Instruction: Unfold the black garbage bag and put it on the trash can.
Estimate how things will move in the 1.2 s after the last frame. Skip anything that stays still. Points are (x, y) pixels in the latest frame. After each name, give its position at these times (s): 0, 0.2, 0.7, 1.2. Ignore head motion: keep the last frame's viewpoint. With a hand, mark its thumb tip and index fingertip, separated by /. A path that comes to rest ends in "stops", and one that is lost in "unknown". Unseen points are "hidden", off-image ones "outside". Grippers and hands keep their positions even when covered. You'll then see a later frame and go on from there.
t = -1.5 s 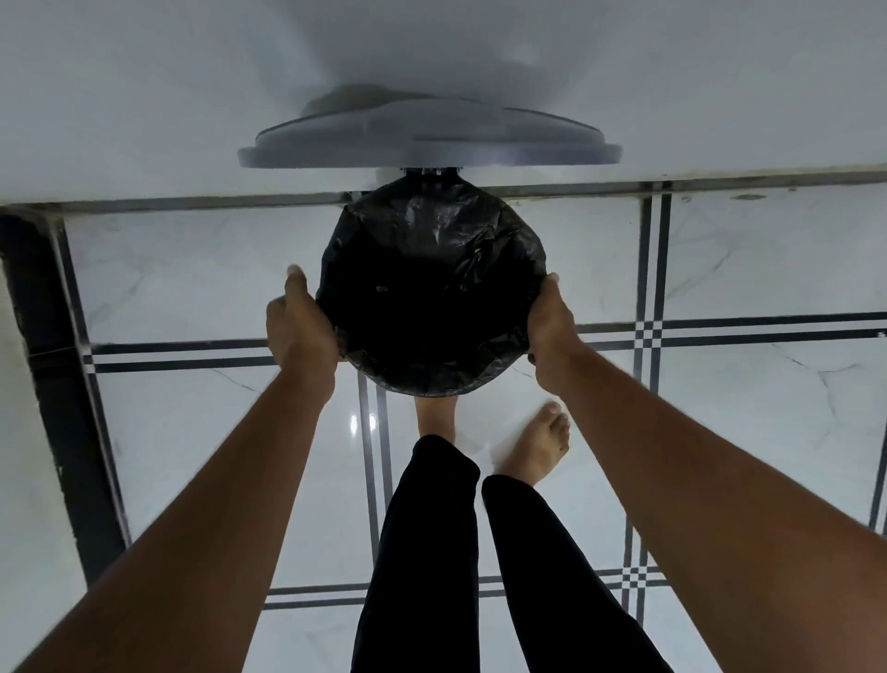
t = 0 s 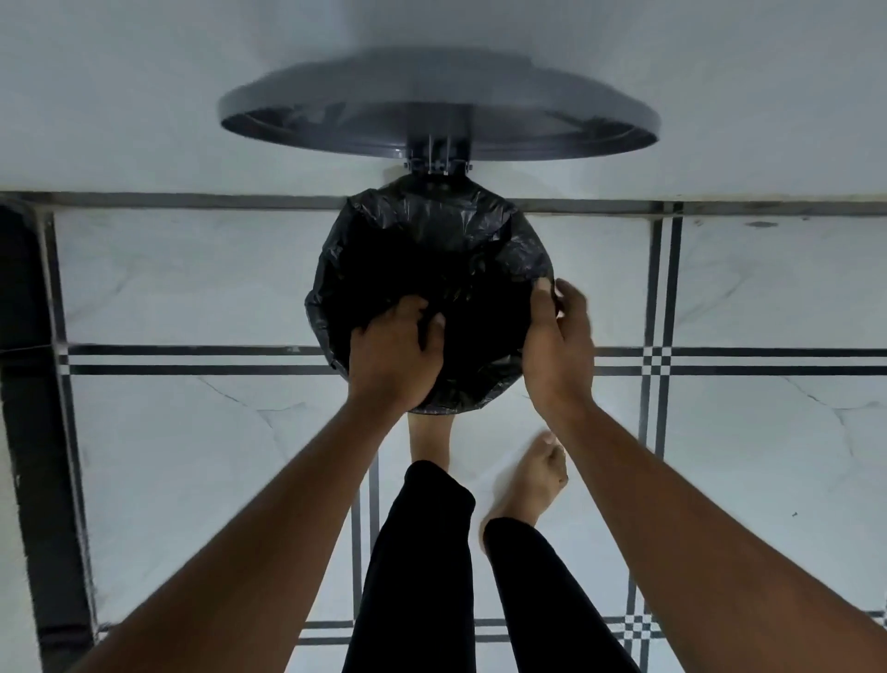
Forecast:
gray round trash can lid: (438, 107) (438, 107) (467, 140) (433, 297)
left hand: (437, 317)/(424, 311) (429, 349)/(421, 338) (334, 88)/(348, 114) (420, 364)/(410, 361)
right hand: (545, 280)/(545, 280) (574, 267)/(577, 270) (669, 112)/(619, 128) (488, 372)/(496, 336)

